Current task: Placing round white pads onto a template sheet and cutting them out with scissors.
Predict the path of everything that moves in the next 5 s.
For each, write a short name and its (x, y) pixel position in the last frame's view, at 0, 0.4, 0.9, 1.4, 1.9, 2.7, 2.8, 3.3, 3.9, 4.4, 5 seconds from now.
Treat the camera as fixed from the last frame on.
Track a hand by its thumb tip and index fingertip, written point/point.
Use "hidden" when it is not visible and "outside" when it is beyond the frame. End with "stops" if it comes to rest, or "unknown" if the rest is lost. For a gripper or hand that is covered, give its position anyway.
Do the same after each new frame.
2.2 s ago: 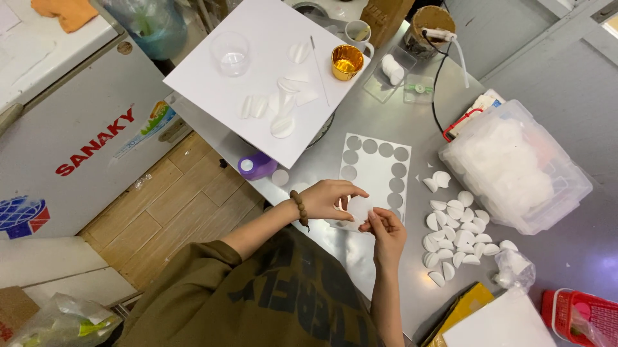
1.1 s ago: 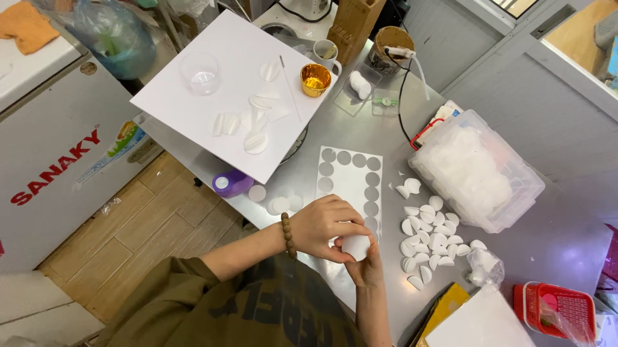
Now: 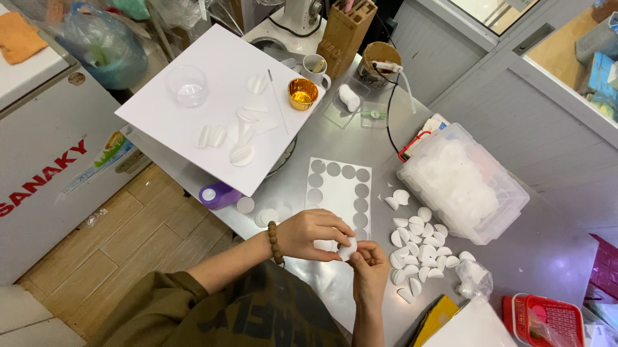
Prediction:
round white pad: (347, 250) (348, 256) (349, 256) (349, 255) (350, 258) (354, 261) (352, 260) (357, 243) (354, 244) (359, 263) (357, 250)
left hand: (337, 258)/(346, 246) (339, 264)/(349, 252) (339, 266)/(333, 253) (345, 270)/(352, 249) (345, 265)/(351, 255) (345, 270)/(347, 259) (346, 271)/(347, 257) (350, 235)/(353, 228) (347, 235)/(351, 228) (346, 258)/(351, 249) (346, 260)/(346, 253)
right hand: (354, 251)/(354, 247) (364, 259)/(351, 252) (362, 261)/(351, 255) (359, 259)/(352, 244) (361, 261)/(351, 242) (364, 271)/(353, 251) (368, 276)/(352, 249) (361, 250)/(374, 243) (361, 253)/(369, 244) (373, 270)/(367, 261) (362, 253)/(360, 256)

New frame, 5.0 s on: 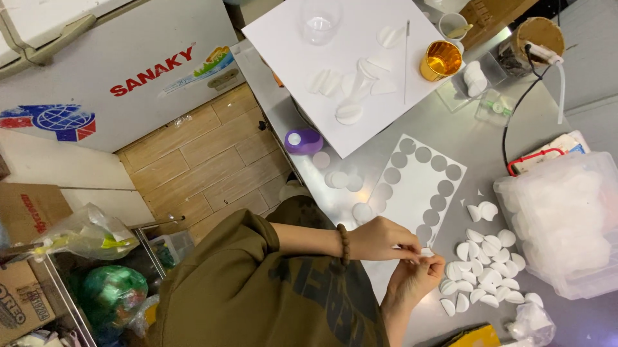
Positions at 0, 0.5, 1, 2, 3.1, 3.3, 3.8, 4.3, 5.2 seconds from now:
round white pad: (426, 254) (422, 238) (422, 239) (418, 200) (411, 74) (410, 49) stops
round white pad: hidden hidden hidden hidden (356, 180) (356, 180) (356, 180) (364, 203) (404, 233)
left hand: (415, 261)/(416, 254) (413, 240)/(422, 229) (416, 238)/(420, 232) (421, 194)/(419, 190) (421, 41)/(418, 34) (408, 106)/(408, 98) (341, 189)/(332, 169) (357, 210)/(355, 191) (394, 234)/(392, 225)
right hand: (429, 258)/(425, 259) (419, 245)/(431, 248) (417, 243)/(426, 241) (398, 235)/(417, 228) (398, 236)/(411, 230) (398, 237)/(409, 232) (388, 233)/(394, 228) (379, 225)/(384, 216) (401, 231)/(398, 232)

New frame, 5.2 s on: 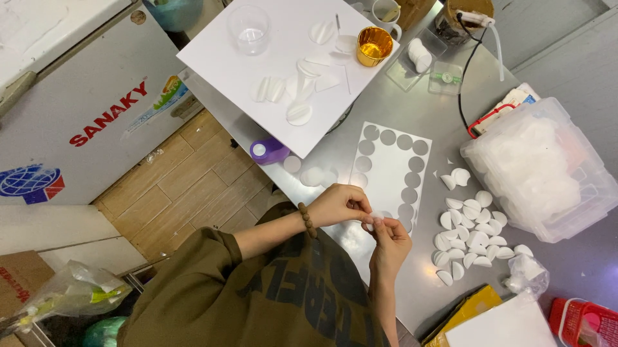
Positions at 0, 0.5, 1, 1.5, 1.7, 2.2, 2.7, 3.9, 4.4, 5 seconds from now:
round white pad: (375, 219) (380, 218) (342, 53) (333, 11) (337, 15) (349, 26) hidden (372, 182) (256, 26) hidden
left hand: (369, 222)/(367, 214) (378, 216)/(367, 222) (342, 62)/(338, 63) outside (352, 13)/outside (342, 25)/(351, 16) (355, 27)/(357, 14) (373, 181)/(364, 169) (246, 30)/(252, 16) (279, 64)/(276, 23)
right hand: (378, 218)/(376, 220) (386, 217)/(373, 226) (377, 223)/(372, 229) (384, 225)/(378, 231) (382, 225)/(377, 230) (381, 225)/(375, 229) (374, 224)/(368, 229) (376, 182)/(377, 180) (375, 187)/(375, 185) (374, 205)/(375, 205)

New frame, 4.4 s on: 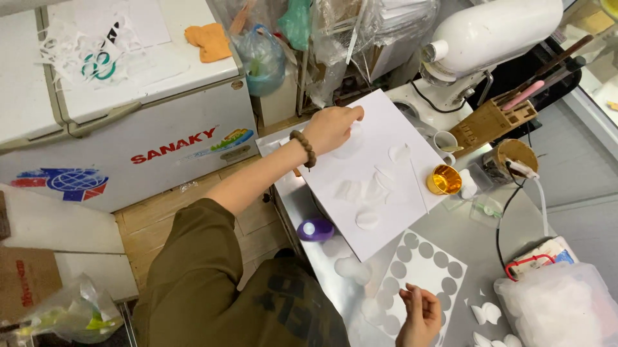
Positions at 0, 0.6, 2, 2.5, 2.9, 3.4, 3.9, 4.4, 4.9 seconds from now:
round white pad: (355, 125) hidden (380, 139) stops
round white pad: hidden hidden hidden hidden hidden (371, 280) (389, 302) (344, 256) (327, 274)
small stack of round white pads: hidden hidden (346, 262) (340, 257) (345, 260) (374, 282) (398, 308) (401, 299) (357, 257)
left hand: (348, 127)/(357, 119) (364, 160)/(373, 128) (341, 263)/(346, 257) (333, 253)/(339, 249) (341, 262)/(341, 255) (361, 279)/(361, 274) (391, 297)/(390, 296) (340, 255)/(337, 249) (330, 270)/(330, 260)
right hand: (418, 292)/(417, 289) (407, 307)/(408, 307) (339, 265)/(358, 251) (340, 267)/(353, 261) (342, 266)/(356, 264) (365, 283)/(371, 283) (388, 310)/(396, 308) (404, 296)/(400, 299) (357, 268)/(369, 247)

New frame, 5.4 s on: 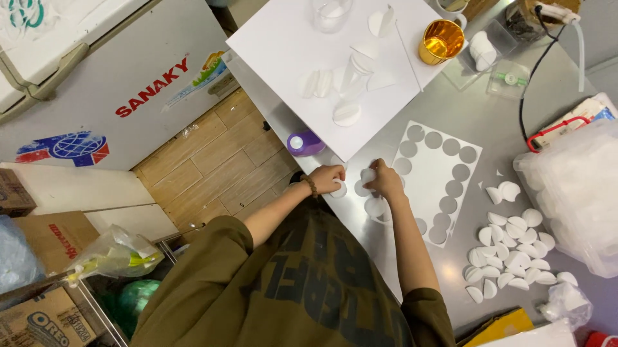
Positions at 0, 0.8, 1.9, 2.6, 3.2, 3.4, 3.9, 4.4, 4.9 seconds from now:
round white pad: (338, 189) (328, 196) (327, 203) (333, 198) (350, 206) (374, 200) (463, 230) (460, 274) (446, 277)
small stack of round white pads: (368, 176) (330, 169) (367, 213) (361, 231) hidden hidden hidden hidden hidden
left hand: (337, 186)/(340, 179) (328, 200)/(331, 195) (326, 198)/(330, 193) (333, 193)/(335, 187) (347, 199)/(351, 195) (373, 195)/(377, 191) (463, 216)/(482, 199) (466, 266)/(490, 260) (446, 273)/(465, 269)
right hand: (365, 187)/(375, 169) (331, 177)/(335, 158) (365, 216)/(379, 205) (365, 234)/(368, 219) (502, 63)/(499, 60) (496, 78)/(506, 53) (500, 248)/(439, 223) (453, 282)/(453, 276) (446, 287)/(457, 292)

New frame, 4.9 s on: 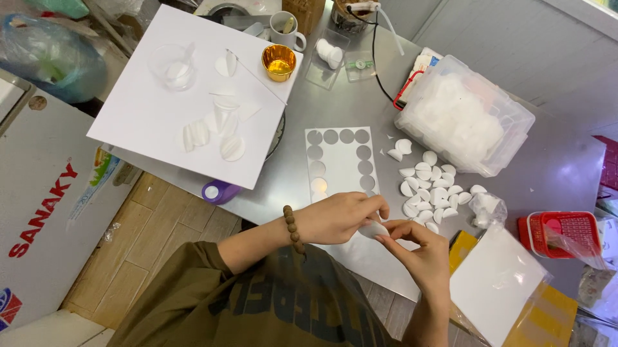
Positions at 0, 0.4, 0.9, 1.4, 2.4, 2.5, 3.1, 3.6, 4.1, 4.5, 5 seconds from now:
round white pad: (374, 229) (384, 217) (378, 221) (375, 239) (355, 233) (347, 226) (350, 205) (341, 213) (324, 205) (177, 136) (197, 133)
left hand: (369, 226)/(380, 215) (375, 218)/(380, 205) (374, 234)/(383, 206) (369, 253)/(373, 240) (351, 254)/(350, 234) (347, 250)/(340, 229) (335, 208)/(328, 196) (343, 219)/(335, 216) (321, 215)/(319, 211) (173, 138)/(170, 127) (188, 126)/(183, 124)
right hand: (380, 238)/(390, 238) (388, 228)/(401, 229) (404, 230)/(396, 230) (393, 241)/(368, 231) (370, 240)/(345, 214) (371, 235)/(346, 210) (351, 209)/(350, 207) (338, 215)/(342, 217) (330, 213)/(334, 208) (324, 213)/(328, 206) (373, 191)/(383, 183)

